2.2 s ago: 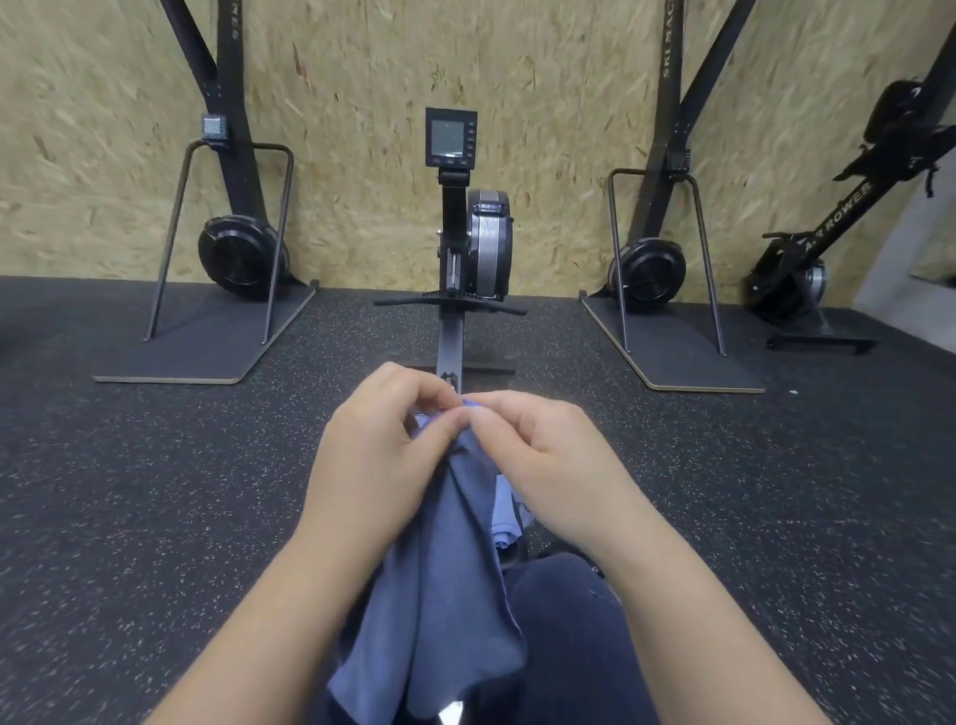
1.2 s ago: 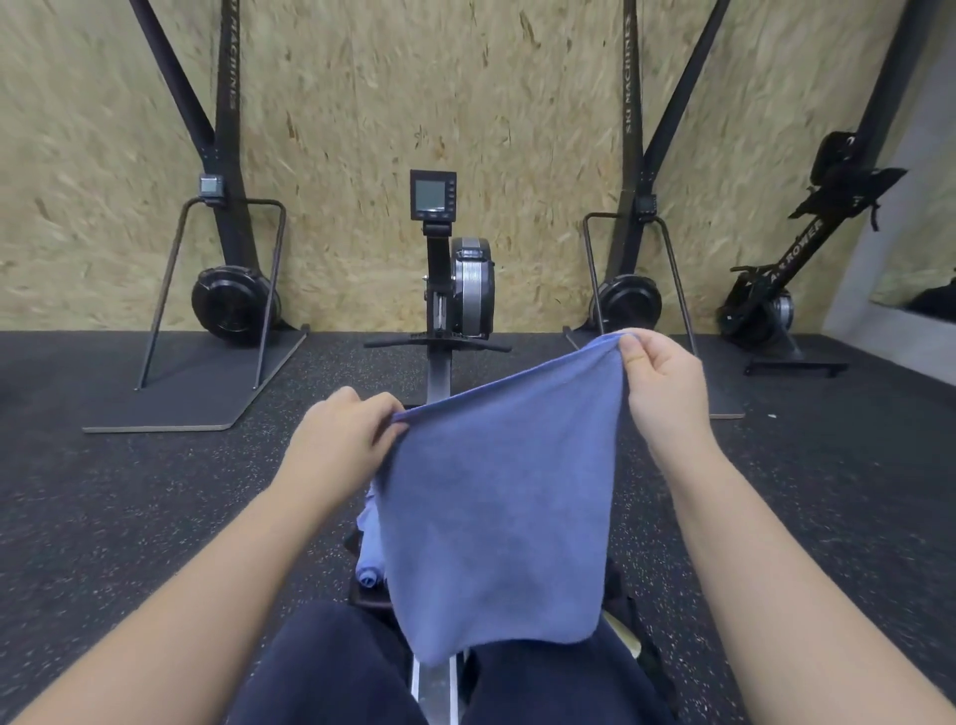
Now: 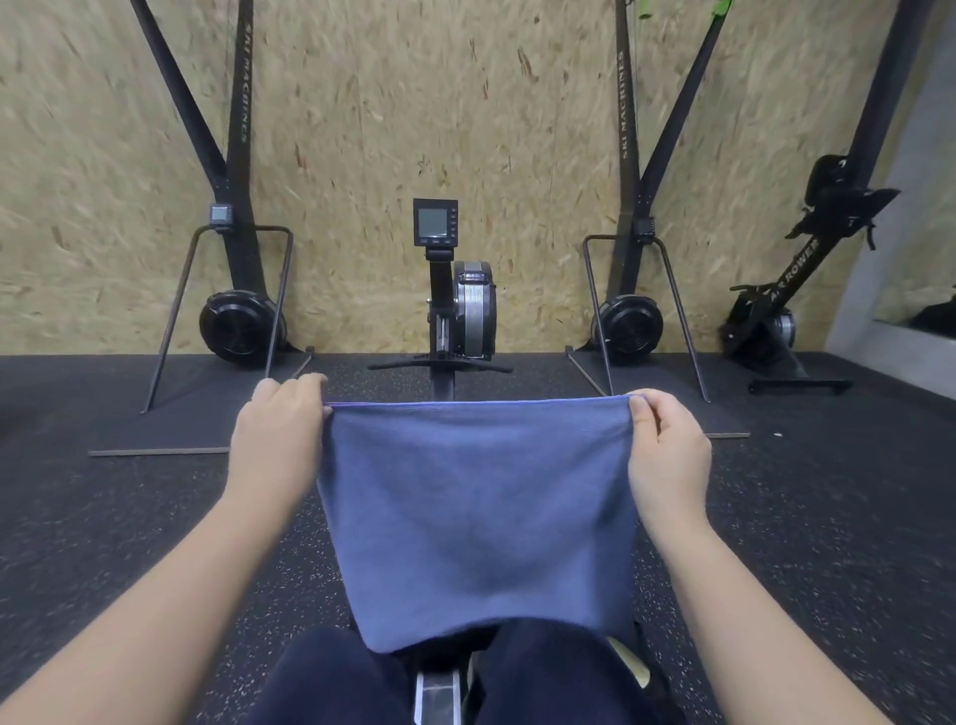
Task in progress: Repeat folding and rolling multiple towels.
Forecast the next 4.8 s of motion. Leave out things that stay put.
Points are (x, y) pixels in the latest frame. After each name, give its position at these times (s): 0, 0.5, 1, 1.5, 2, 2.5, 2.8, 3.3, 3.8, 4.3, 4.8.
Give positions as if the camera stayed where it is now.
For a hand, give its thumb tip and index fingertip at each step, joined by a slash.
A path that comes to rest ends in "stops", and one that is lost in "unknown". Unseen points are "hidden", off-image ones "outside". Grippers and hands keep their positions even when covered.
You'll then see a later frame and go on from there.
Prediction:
blue microfiber towel: (481, 516) (486, 514) (462, 531) (473, 493) (455, 557) (442, 546) (443, 569) (462, 569) (502, 520) (508, 529) (442, 502)
left hand: (308, 419)/(305, 403) (324, 396)/(329, 410) (320, 377)/(332, 372) (405, 392)/(433, 370) (464, 416)/(465, 409) (473, 420)/(448, 419) (474, 428)/(435, 430) (461, 421)/(467, 415) (431, 478)/(437, 474) (427, 454)/(413, 464) (395, 434)/(395, 425)
right hand: (642, 399)/(626, 399) (648, 381)/(637, 398) (628, 388)/(614, 406) (536, 356)/(520, 366) (468, 394)/(463, 403) (459, 404)/(442, 410) (463, 410)/(442, 419) (463, 414)/(468, 418) (533, 385)/(532, 389) (553, 404)/(551, 408) (510, 409)/(507, 415)

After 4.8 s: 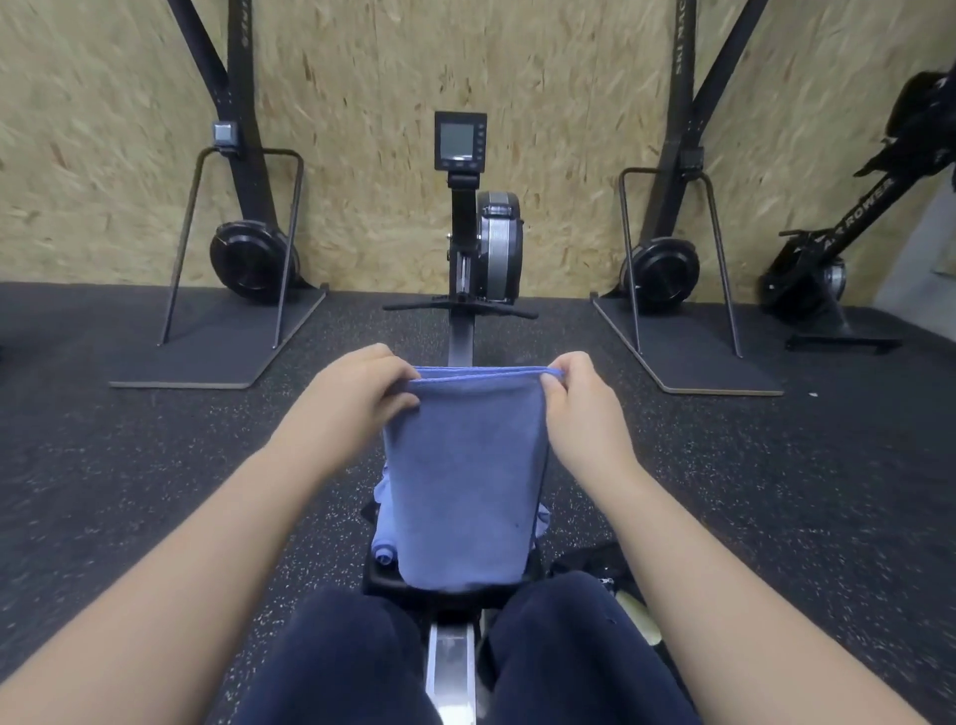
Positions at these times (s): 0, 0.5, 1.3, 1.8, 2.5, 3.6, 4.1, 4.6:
blue microfiber towel: (466, 475) (449, 476) (449, 453) (450, 462) (452, 485) (451, 479) stops
left hand: (411, 393)/(411, 382) (390, 423)/(403, 415) (403, 396)/(410, 381) (413, 407)/(421, 400) (415, 420)/(411, 406) (438, 541)/(450, 523) (420, 530)/(433, 520) (423, 524)/(418, 533)
right hand: (552, 368)/(548, 375) (497, 406)/(505, 402) (489, 394)/(484, 397) (485, 404)/(481, 408) (482, 418)/(482, 411) (465, 586)/(464, 538) (482, 530)/(469, 531) (502, 538)/(493, 532)

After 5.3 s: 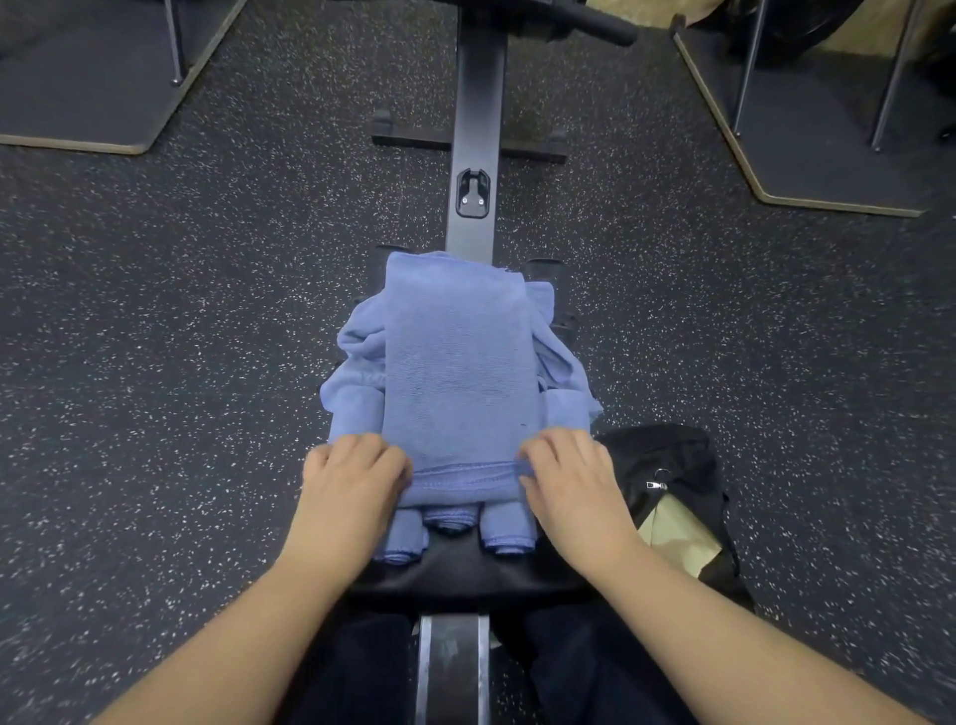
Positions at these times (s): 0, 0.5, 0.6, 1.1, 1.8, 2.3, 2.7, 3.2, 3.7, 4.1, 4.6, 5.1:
blue microfiber towel: (460, 386) (461, 384) (460, 383) (460, 381) (462, 402) (462, 398) (462, 399) (462, 396) (462, 393) (461, 411) stops
left hand: (396, 477)/(394, 482) (424, 522)/(410, 499) (406, 508)/(410, 494) (412, 485)/(419, 477) (393, 509)/(405, 501) (412, 471)/(391, 488) (412, 497)/(417, 489) (401, 517)/(413, 485) (410, 485)/(422, 464) (420, 473)/(423, 472) (413, 487)/(422, 469) (437, 482)/(422, 468)
right hand: (526, 477)/(530, 461) (502, 508)/(503, 491) (508, 511)/(504, 487) (527, 493)/(503, 476) (519, 499)/(511, 491) (526, 471)/(524, 479) (529, 495)/(506, 488) (513, 514)/(502, 481) (506, 478)/(502, 465) (512, 498)/(493, 472) (516, 482)/(496, 461) (516, 476)/(504, 468)

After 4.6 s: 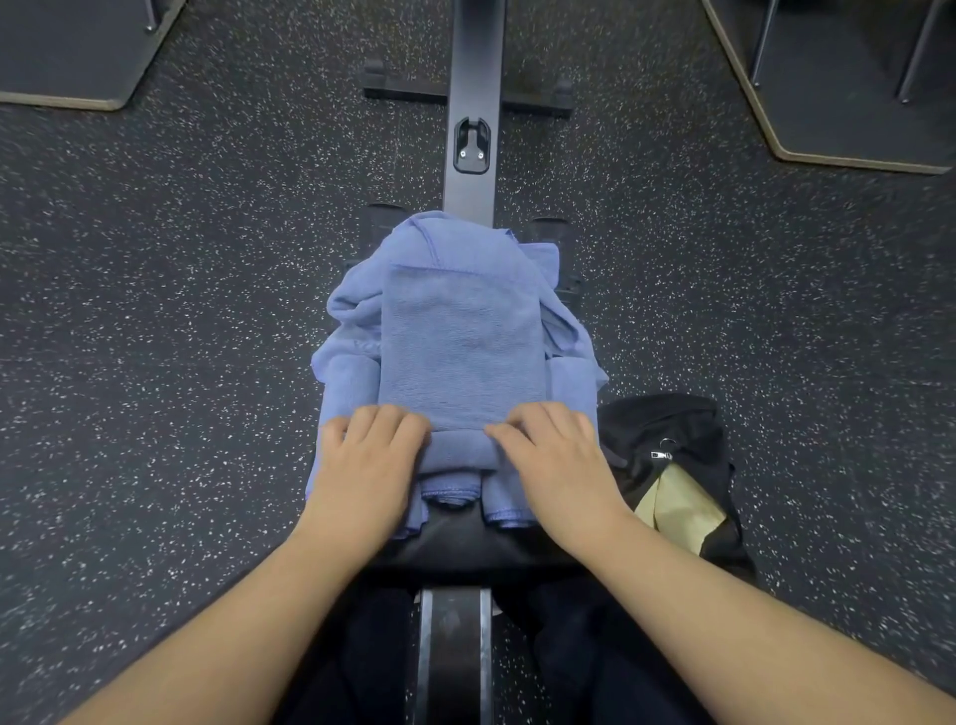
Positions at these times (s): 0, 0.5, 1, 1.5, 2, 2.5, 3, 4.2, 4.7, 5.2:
blue microfiber towel: (462, 378) (461, 374) (462, 371) (460, 377) (462, 402) (462, 400) (461, 393) (459, 396) (456, 423) (458, 418)
left hand: (410, 462)/(419, 442) (435, 456)/(419, 441) (411, 448)/(423, 418) (415, 439)/(423, 417) (415, 442)/(427, 433) (422, 453)/(436, 435) (422, 444)/(428, 411) (402, 421)/(432, 396) (405, 428)/(433, 411) (437, 462)/(437, 421)
right hand: (519, 455)/(497, 433) (518, 449)/(506, 441) (516, 452)/(505, 424) (522, 453)/(508, 420) (514, 450)/(505, 441) (513, 420)/(518, 423) (496, 447)/(506, 423) (507, 438)/(489, 394) (508, 433)/(480, 410) (516, 426)/(493, 397)

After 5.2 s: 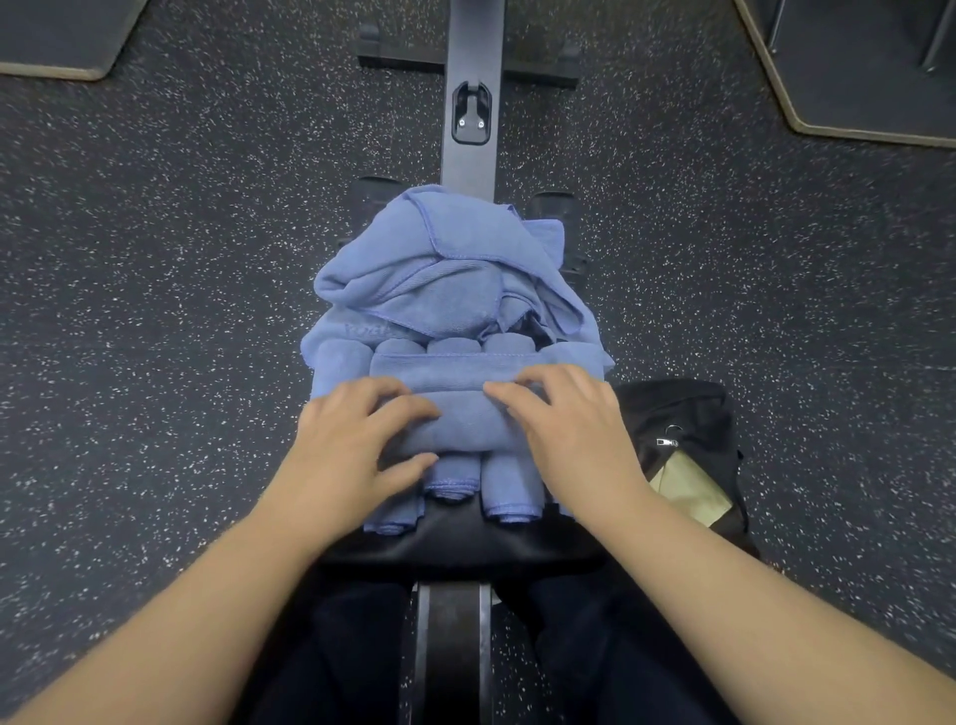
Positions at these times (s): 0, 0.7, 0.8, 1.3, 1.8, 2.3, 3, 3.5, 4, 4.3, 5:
blue microfiber towel: (456, 408) (450, 396) (450, 395) (452, 396) (440, 404) (395, 399) (379, 402) (358, 397) (358, 402) stops
left hand: (433, 456)/(433, 412) (422, 433)/(419, 375) (422, 431)/(423, 370) (402, 432)/(424, 382) (399, 418)/(426, 374) (380, 437)/(367, 366) (378, 420)/(362, 359) (355, 383)/(352, 333) (374, 400)/(357, 342) (367, 397)/(358, 341) (394, 404)/(377, 334)
right hand: (518, 417)/(493, 386) (508, 422)/(485, 386) (507, 421)/(486, 386) (501, 418)/(484, 383) (477, 455)/(457, 385) (409, 437)/(418, 384) (346, 463)/(386, 388) (320, 448)/(360, 370) (333, 449)/(371, 381) (353, 440)/(373, 392) (439, 306)/(438, 251)

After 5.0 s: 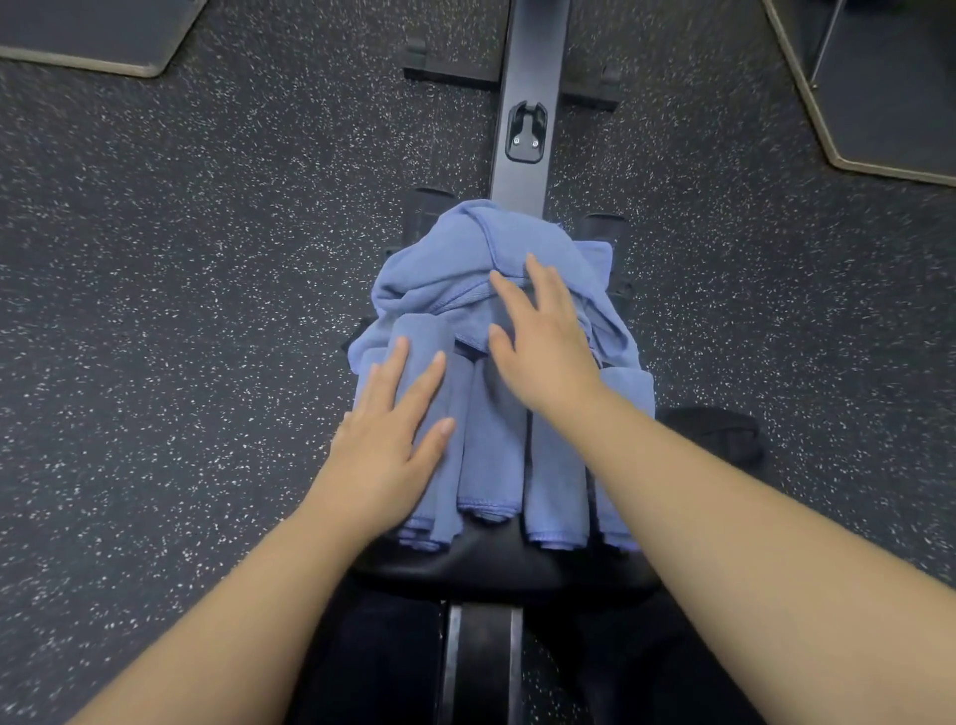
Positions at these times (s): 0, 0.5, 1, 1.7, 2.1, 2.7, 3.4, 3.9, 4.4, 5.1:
blue microfiber towel: (414, 419) (399, 435) stops
blue microfiber towel: (485, 265) (490, 261) (522, 245) (691, 173) hidden hidden hidden hidden hidden hidden
left hand: (454, 420)/(437, 347) (453, 412)/(442, 346) (492, 354)/(451, 257) unknown
right hand: (495, 323)/(497, 267) (500, 294)/(516, 234) (560, 321)/(578, 221) outside/(945, 16) unknown

